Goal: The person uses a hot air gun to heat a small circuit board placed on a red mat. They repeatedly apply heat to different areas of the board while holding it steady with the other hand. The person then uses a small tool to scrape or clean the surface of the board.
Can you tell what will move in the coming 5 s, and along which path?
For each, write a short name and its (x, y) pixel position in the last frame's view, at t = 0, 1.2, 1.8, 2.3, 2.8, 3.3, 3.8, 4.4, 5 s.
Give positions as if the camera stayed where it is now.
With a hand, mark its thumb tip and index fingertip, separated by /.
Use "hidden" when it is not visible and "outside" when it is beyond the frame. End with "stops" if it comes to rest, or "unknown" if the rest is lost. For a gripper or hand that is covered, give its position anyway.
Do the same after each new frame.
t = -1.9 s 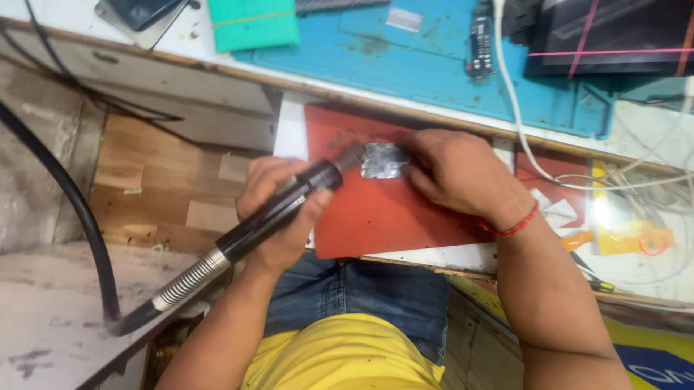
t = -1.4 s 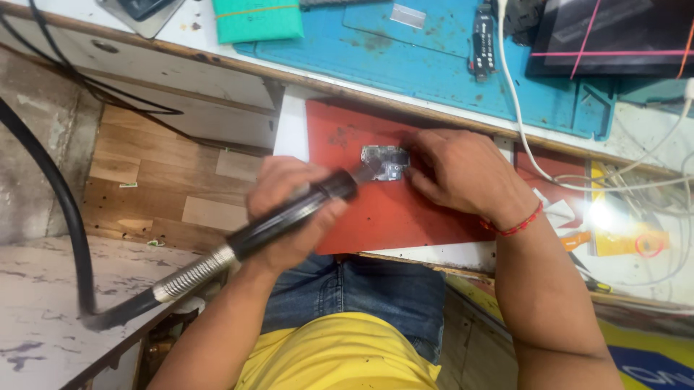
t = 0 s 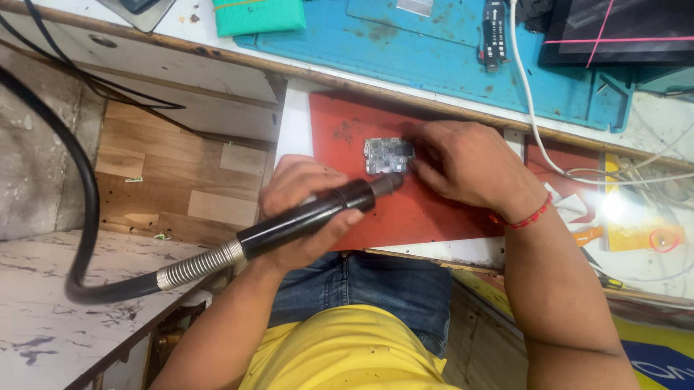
black hot air gun: (295, 222) (290, 223) (267, 208) (285, 206) (289, 217) (292, 221) (290, 216) (279, 217) (276, 213)
small circuit board: (388, 155) (388, 161) (396, 157) (397, 154) (406, 155) (398, 158) (391, 154) (384, 163) (384, 159)
left hand: (358, 214)/(341, 183) (352, 208)/(336, 181) (326, 179)/(310, 159) (341, 197)/(326, 171) (351, 206)/(338, 181) (354, 214)/(338, 187) (353, 213)/(334, 181) (340, 197)/(319, 172) (340, 195)/(318, 168)
right hand: (416, 164)/(409, 135) (418, 168)/(410, 140) (425, 164)/(423, 137) (422, 170)/(408, 139) (489, 103)/(461, 54) (420, 176)/(409, 139) (416, 166)/(409, 138) (411, 172)/(408, 143) (415, 168)/(409, 141)

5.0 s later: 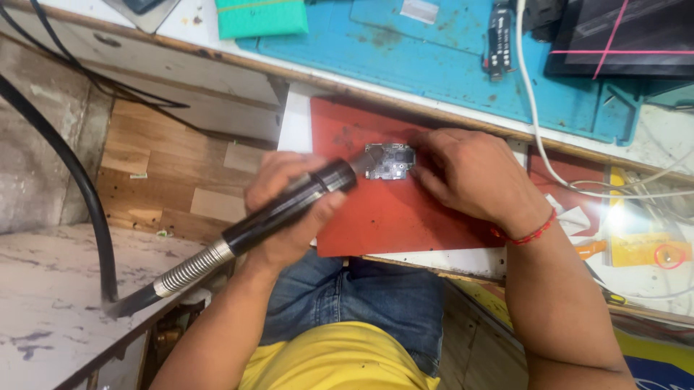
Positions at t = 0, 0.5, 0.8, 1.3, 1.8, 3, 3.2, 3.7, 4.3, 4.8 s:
black hot air gun: (279, 212) (280, 209) (284, 219) (291, 218) (278, 217) (277, 212) (278, 212) (281, 207) (298, 218) (296, 217)
small circuit board: (389, 160) (391, 160) (392, 154) (393, 160) (402, 154) (392, 164) (394, 171) (397, 168) stops
left hand: (343, 196)/(322, 168) (345, 192)/(324, 165) (349, 214)/(332, 183) (357, 215)/(341, 182) (342, 207)/(328, 181) (335, 194)/(317, 173) (334, 188)/(318, 169) (340, 182)/(319, 162) (362, 216)/(347, 187) (358, 209)/(343, 181)
right hand: (420, 171)/(415, 143) (421, 169)/(417, 141) (422, 168)/(423, 141) (425, 171)/(416, 141) (430, 170)/(438, 154) (424, 179)/(427, 156) (423, 177)/(425, 152) (424, 176)/(418, 146) (425, 174)/(422, 146) (426, 176)/(426, 152)

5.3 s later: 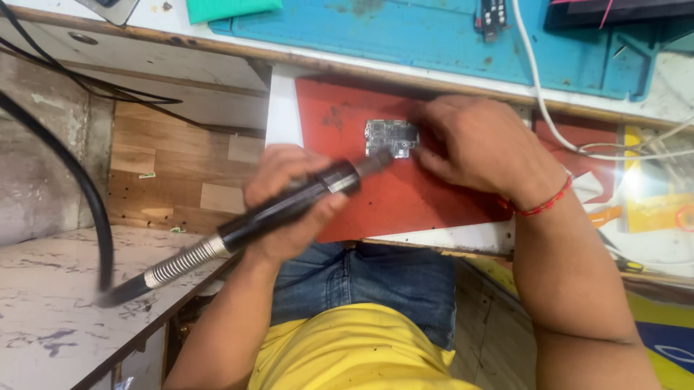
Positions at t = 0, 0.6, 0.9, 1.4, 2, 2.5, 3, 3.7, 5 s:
black hot air gun: (279, 212) (276, 202) (263, 201) (277, 201) (268, 210) (275, 204) (272, 202) (276, 209) (289, 212)
small circuit board: (391, 138) (391, 137) (391, 139) (380, 144) (387, 137) (377, 144) (383, 140) (389, 133) (392, 134)
left hand: (345, 199)/(326, 174) (337, 188)/(319, 156) (326, 182)/(310, 155) (340, 182)/(324, 163) (329, 189)/(311, 165) (336, 182)/(317, 161) (330, 179)/(309, 156) (338, 194)/(318, 166) (356, 199)/(333, 169)
right hand: (421, 151)/(424, 125) (422, 145)/(432, 126) (421, 147)/(421, 123) (412, 150)/(407, 126) (417, 146)/(414, 118) (408, 151)/(402, 126) (412, 150)/(414, 125) (418, 146)/(421, 120) (421, 149)/(424, 123)

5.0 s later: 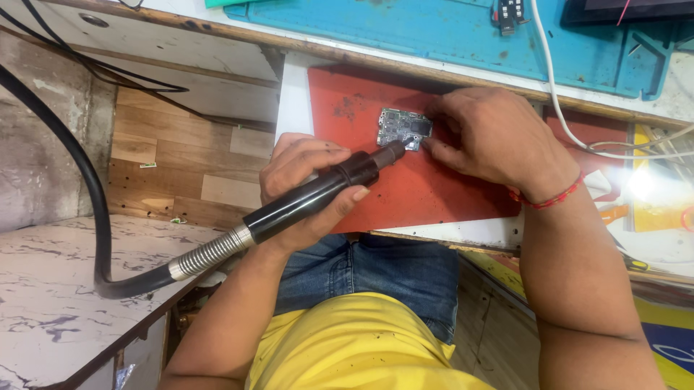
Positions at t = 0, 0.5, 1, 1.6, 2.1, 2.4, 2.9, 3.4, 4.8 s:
black hot air gun: (301, 202) (304, 206) (278, 190) (296, 200) (285, 202) (286, 194) (286, 196) (279, 193) (282, 206)
small circuit board: (403, 128) (403, 129) (407, 135) (405, 132) (401, 125) (396, 140) (389, 143) (388, 148) (406, 136)
left hand: (368, 190)/(346, 159) (370, 196)/(350, 164) (336, 165)/(315, 141) (358, 193)/(343, 162) (351, 190)/(337, 162) (348, 174)/(328, 153) (348, 173)/(328, 152) (339, 167)/(320, 143) (344, 181)/(322, 159)
right hand: (432, 143)/(435, 117) (432, 142)/(438, 121) (432, 156)/(430, 122) (427, 155)/(420, 112) (422, 149)/(415, 105) (423, 156)/(411, 114) (424, 148)/(413, 119) (420, 149)/(412, 126) (433, 143)/(424, 115)

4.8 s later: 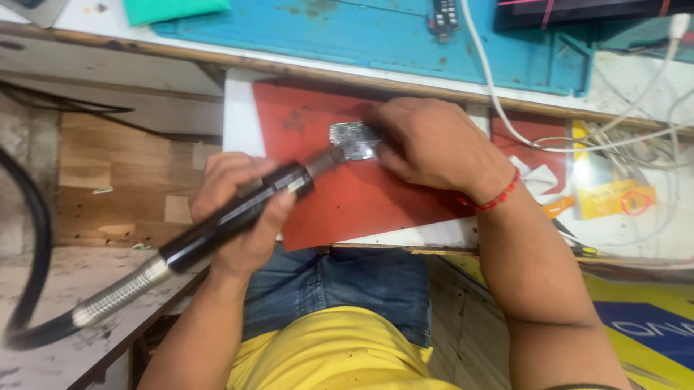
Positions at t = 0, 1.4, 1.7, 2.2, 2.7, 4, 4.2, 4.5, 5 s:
black hot air gun: (226, 223) (237, 221) (230, 222) (226, 217) (219, 216) (205, 205) (233, 217) (217, 206) (223, 208)
left hand: (290, 192)/(267, 170) (307, 199)/(288, 173) (299, 196)/(280, 175) (291, 189)/(280, 173) (284, 188)/(266, 172) (264, 166)/(246, 146) (295, 197)/(277, 174) (272, 171)/(255, 151) (288, 179)/(269, 161)
right hand: (382, 145)/(371, 117) (381, 151)/(365, 107) (380, 154)/(358, 110) (376, 157)/(357, 122) (377, 150)/(365, 113) (380, 143)/(373, 112) (378, 147)/(363, 120) stops

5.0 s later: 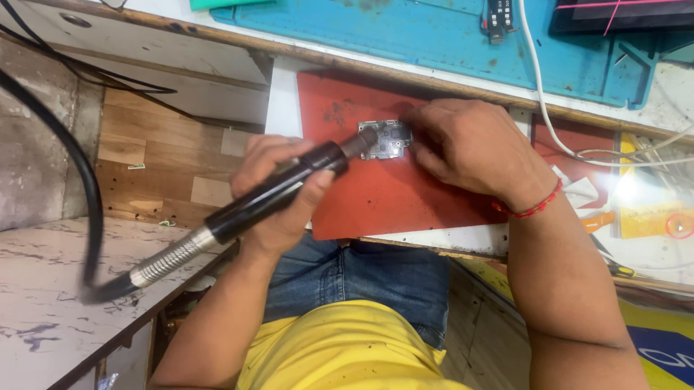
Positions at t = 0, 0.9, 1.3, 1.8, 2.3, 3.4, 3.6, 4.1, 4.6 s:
black hot air gun: (266, 198) (275, 213) (256, 195) (255, 196) (268, 197) (273, 206) (268, 202) (259, 195) (275, 198)
left hand: (331, 175)/(312, 155) (341, 203)/(321, 171) (316, 175)/(306, 159) (318, 170)/(301, 153) (333, 178)/(311, 147) (333, 189)/(314, 167) (329, 182)/(310, 156) (322, 169)/(301, 147) (338, 181)/(317, 152)
right hand: (418, 147)/(409, 119) (419, 146)/(412, 118) (410, 160)/(399, 119) (412, 158)/(399, 117) (411, 158)/(395, 117) (408, 155)/(396, 113) (400, 152)/(391, 110) (414, 162)/(479, 42) (498, 214)/(548, 18)

